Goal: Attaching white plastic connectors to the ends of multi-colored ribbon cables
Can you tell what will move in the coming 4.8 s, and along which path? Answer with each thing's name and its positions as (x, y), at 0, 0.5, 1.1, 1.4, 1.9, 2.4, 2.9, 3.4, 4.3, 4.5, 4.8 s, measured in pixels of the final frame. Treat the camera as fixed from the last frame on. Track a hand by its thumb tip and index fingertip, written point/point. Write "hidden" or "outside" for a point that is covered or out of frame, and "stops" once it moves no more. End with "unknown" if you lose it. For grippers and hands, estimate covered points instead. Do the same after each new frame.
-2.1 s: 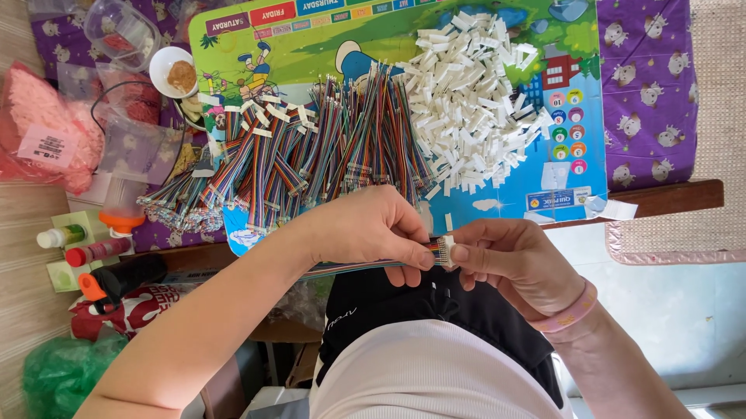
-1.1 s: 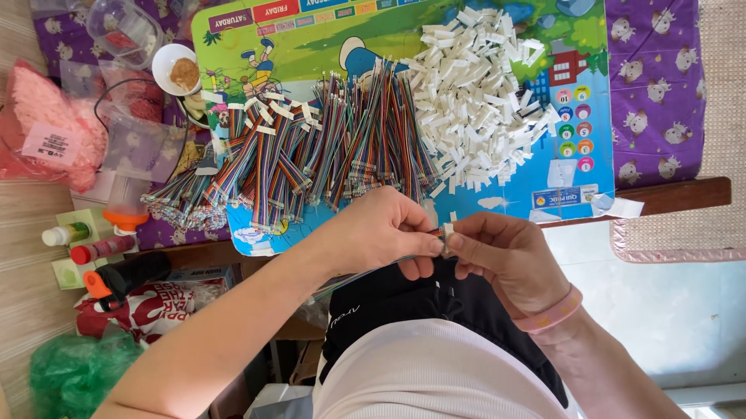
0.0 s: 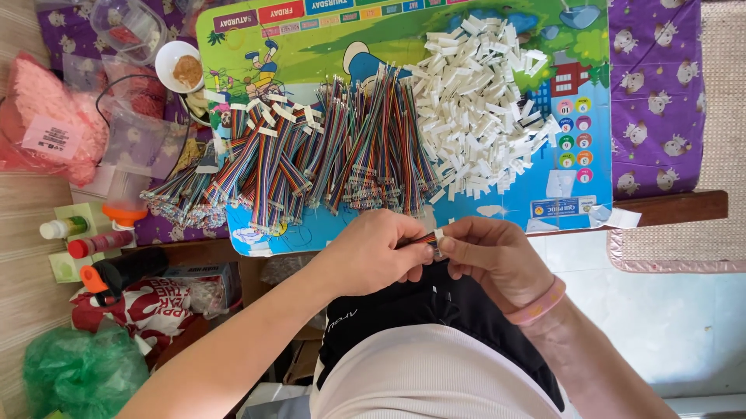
handful of white plastic connectors: hidden hidden hidden (490, 129) (467, 222) (473, 221) (499, 236) (475, 230) (470, 250) (468, 248) (471, 229)
multi-colored ribbon cable: hidden hidden hidden hidden (445, 120) (414, 163) (410, 244) (411, 257) (399, 271) (401, 270) (383, 256)
left hand: (434, 250)/(424, 273) (270, 137)/(245, 110) (397, 178)/(408, 161) (402, 156)/(409, 135) (426, 190)/(385, 115) (438, 179)/(442, 180) (454, 196)/(451, 205) (449, 216)/(443, 225) (442, 231)/(440, 236) (443, 232)/(444, 237) (417, 210)/(421, 216)
right hand: (440, 243)/(437, 237) (438, 153)/(465, 115) (483, 81)/(475, 97) (506, 102)/(486, 99) (432, 177)/(449, 211) (431, 227)/(437, 238) (465, 178)/(449, 205) (444, 185)/(434, 191) (446, 197)/(436, 212) (442, 200)/(435, 214) (484, 183)/(439, 182)

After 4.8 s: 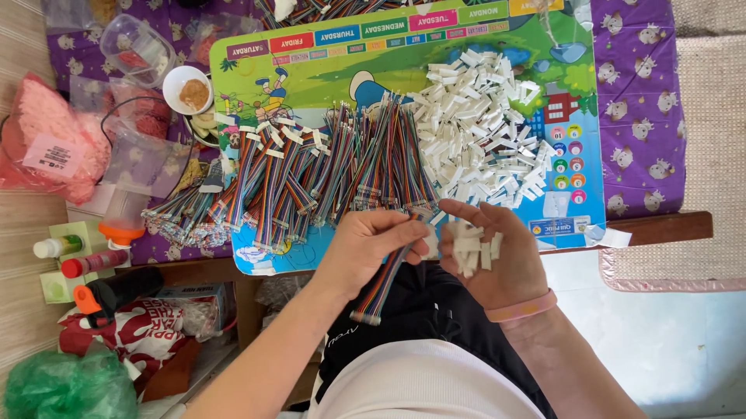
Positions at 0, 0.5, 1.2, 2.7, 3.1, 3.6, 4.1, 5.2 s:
handful of white plastic connectors: (472, 248) (468, 269) (477, 281) (483, 266) (476, 278) (477, 271) (469, 260) (450, 231)
multi-colored ribbon cable: (388, 274) (384, 284) (379, 292) (369, 291) (397, 290) (410, 253) (394, 245) hidden
white plastic connector: hidden (428, 238) (442, 269) (440, 262) (435, 273) (438, 252) (415, 243) hidden
left hand: (422, 229)/(425, 235) (432, 265)/(436, 268) (435, 284)/(436, 288) (429, 278)/(433, 288) (424, 284)/(424, 299) (422, 259)/(415, 275) (394, 241)/(396, 248) (410, 200)/(403, 195)
right hand: (483, 204)/(441, 203) (444, 241)/(427, 228) (440, 273)/(429, 264) (445, 272)/(440, 264) (437, 275)/(434, 271) (438, 258)/(436, 252) (429, 257)/(427, 253) (431, 206)/(425, 214)

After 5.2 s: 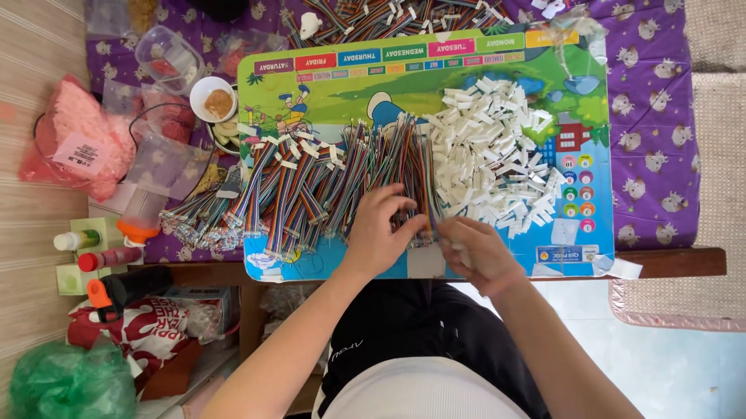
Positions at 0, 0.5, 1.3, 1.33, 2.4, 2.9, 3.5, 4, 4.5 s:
handful of white plastic connectors: (458, 249) (484, 264) (501, 273) (497, 269) (497, 275) (492, 274) (488, 290) (496, 304) (506, 304)
multi-colored ribbon cable: (424, 192) (424, 207) (420, 294) (421, 292) (404, 284) (407, 298) (386, 293) (385, 299) (386, 292)
white plastic connector: hidden hidden hidden hidden hidden hidden (462, 269) (456, 286) (460, 280)
left hand: (421, 216)/(413, 211) (454, 233)/(456, 230) (460, 252)/(461, 251) (458, 253)/(460, 252) (456, 249)/(459, 252) (452, 285)/(461, 281) (448, 284)/(456, 279) (446, 297)/(446, 302) (446, 293)/(445, 298)
right hand: (441, 224)/(434, 230) (450, 264)/(444, 264) (473, 229)/(451, 239) (470, 228)/(449, 236) (493, 219)/(459, 229) (476, 255)/(459, 238) (470, 275)/(446, 248) (459, 289)/(447, 280) (469, 284)/(453, 273)

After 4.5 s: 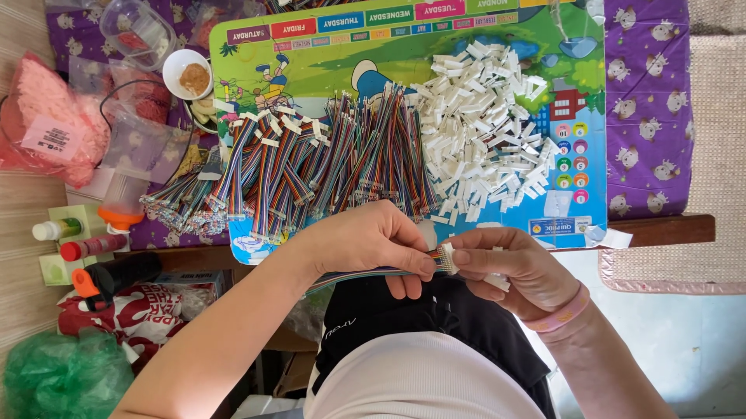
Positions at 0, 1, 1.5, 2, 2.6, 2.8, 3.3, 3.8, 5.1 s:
handful of white plastic connectors: (495, 279) (480, 262) (477, 255) (471, 268) (448, 204) (452, 198) (467, 249) (469, 250) (475, 255)
multi-colored ribbon cable: (373, 272) (383, 273) (423, 248) (417, 234) hidden hidden hidden hidden hidden
white plastic connector: (449, 257) (438, 255) (434, 247) (436, 232) hidden hidden hidden hidden hidden
multi-colored ribbon cable: hidden hidden hidden hidden hidden (423, 164) (426, 171) (407, 177) (411, 276)
left hand: (434, 271)/(433, 277) (429, 269)/(427, 276) (418, 254)/(419, 273) (428, 239)/(413, 249) (284, 140)/(274, 126) (420, 208)/(410, 215) (433, 221)/(422, 217) (433, 203)/(443, 207) (450, 232)/(446, 234)
right hand: (458, 261)/(442, 250) (442, 265)/(438, 257) (437, 255)/(434, 246) (435, 236)/(434, 230) (427, 202)/(436, 189) (440, 195)/(440, 188) (441, 224)/(437, 230) (437, 242)/(435, 249) (450, 208)/(441, 217)

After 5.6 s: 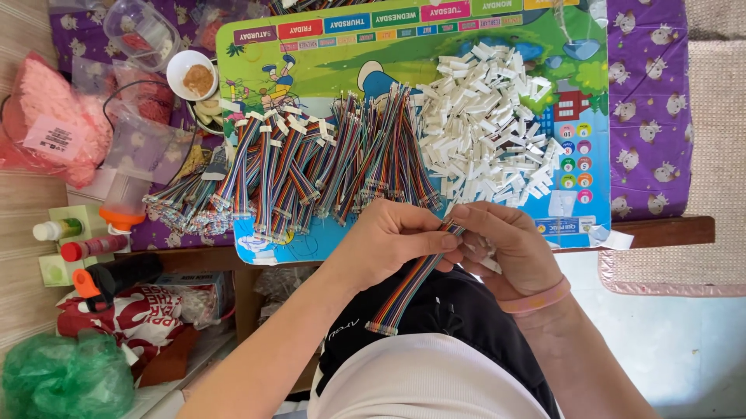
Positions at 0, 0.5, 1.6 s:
handful of white plastic connectors: (485, 256) (484, 263) (485, 273)
multi-colored ribbon cable: (413, 280) (409, 279) (395, 266)
right hand: (458, 211)/(449, 219) (458, 212)/(450, 219) (455, 249)/(448, 248)

